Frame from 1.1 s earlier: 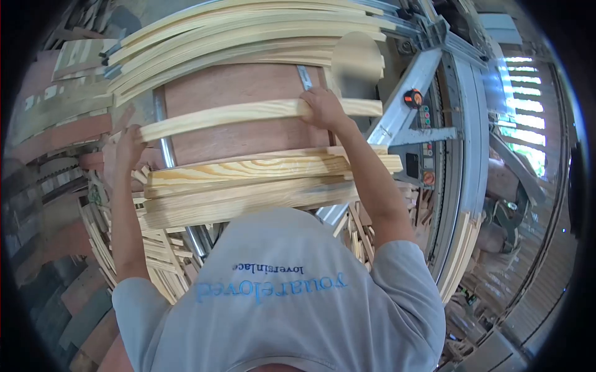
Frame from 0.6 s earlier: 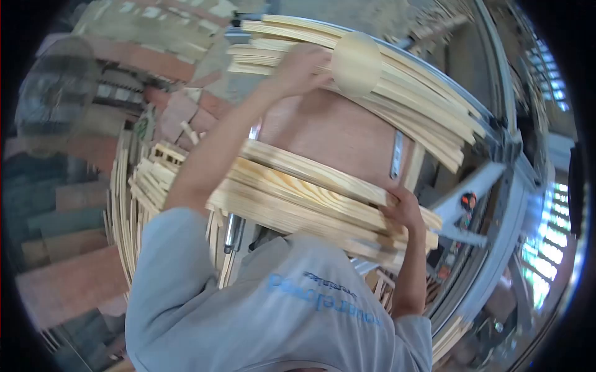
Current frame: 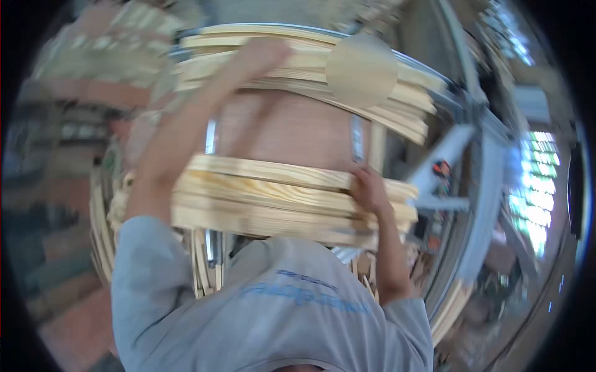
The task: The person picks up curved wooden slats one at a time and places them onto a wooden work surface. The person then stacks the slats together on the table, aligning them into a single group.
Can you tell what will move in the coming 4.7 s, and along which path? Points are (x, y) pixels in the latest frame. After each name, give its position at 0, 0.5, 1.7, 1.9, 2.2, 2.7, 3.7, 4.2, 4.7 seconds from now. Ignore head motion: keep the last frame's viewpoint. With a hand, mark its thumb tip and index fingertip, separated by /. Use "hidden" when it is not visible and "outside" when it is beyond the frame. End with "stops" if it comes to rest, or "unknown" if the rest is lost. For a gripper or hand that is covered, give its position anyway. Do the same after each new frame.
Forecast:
curved pine slat: (293, 61) (319, 73) (311, 119) (308, 133) (310, 147) (304, 135) (283, 197) (292, 195) (288, 198)
curved pine slat: hidden hidden hidden hidden hidden hidden hidden (308, 68) (311, 91)
left hand: (287, 55)/(278, 56) (270, 69)/(260, 72) (278, 134)/(274, 120) (274, 144)/(271, 135) (221, 128)/(221, 115) (197, 136)/(199, 117) (211, 149)/(211, 131) (288, 67)/(279, 60) (291, 102)/(283, 88)
right hand: (356, 188)/(354, 174) (352, 191)/(355, 175) (350, 189)/(350, 173) (350, 192)/(351, 174) (362, 182)/(367, 163) (366, 158)/(372, 141) (360, 220)/(364, 203) stops

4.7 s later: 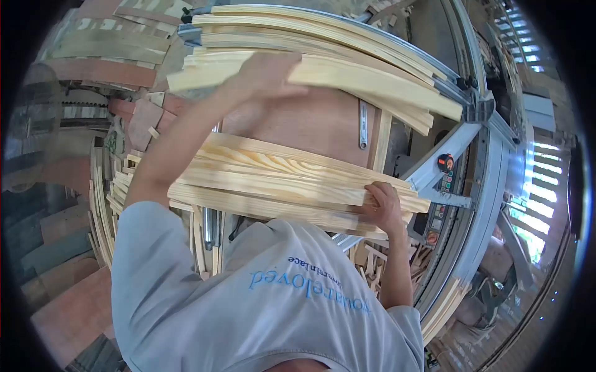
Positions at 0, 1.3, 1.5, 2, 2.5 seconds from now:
curved pine slat: (321, 73) (315, 128) (315, 126) (292, 122) (139, 194)
curved pine slat: hidden (326, 66) (326, 66) (302, 75) (275, 24)
left hand: (301, 82)/(293, 68) (191, 110)/(193, 95) (195, 111)/(194, 98) (285, 136)/(289, 116) (130, 225)/(118, 221)
right hand: (364, 209)/(368, 188) (356, 148)/(362, 132) (357, 150)/(362, 133) (392, 142)/(401, 124) (367, 134)/(376, 117)

